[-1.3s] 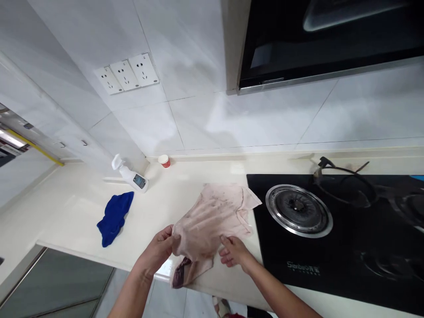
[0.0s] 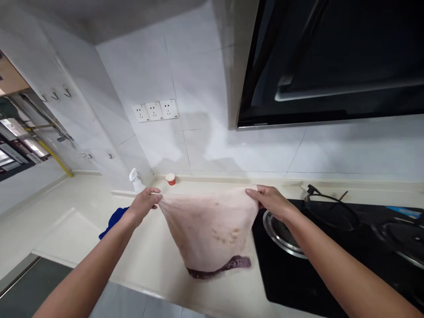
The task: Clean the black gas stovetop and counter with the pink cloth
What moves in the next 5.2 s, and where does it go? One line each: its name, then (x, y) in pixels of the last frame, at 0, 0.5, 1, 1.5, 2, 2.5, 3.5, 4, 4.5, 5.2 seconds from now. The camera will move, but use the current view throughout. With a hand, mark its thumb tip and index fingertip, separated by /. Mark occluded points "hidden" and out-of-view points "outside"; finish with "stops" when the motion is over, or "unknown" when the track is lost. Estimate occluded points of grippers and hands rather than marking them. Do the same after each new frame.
stained pink cloth: (211, 231) (214, 202) (215, 259) (212, 232) (212, 232) (219, 284) (220, 214) (191, 220) (193, 289) (218, 292)
left hand: (164, 196)/(159, 194) (170, 213)/(163, 214) (166, 279)/(162, 285) (176, 242)/(173, 240) (204, 237)/(201, 224) (205, 302)/(207, 278) (180, 265)/(177, 245) (179, 263)/(172, 243) (159, 265)/(158, 250) (176, 263)/(175, 251)
right hand: (245, 192)/(249, 199) (259, 204)/(263, 210) (270, 274)/(268, 271) (257, 244)/(256, 240) (224, 238)/(224, 225) (242, 312)/(238, 284) (216, 199)/(223, 192) (175, 210)/(174, 203) (160, 303)/(146, 286) (222, 262)/(218, 255)

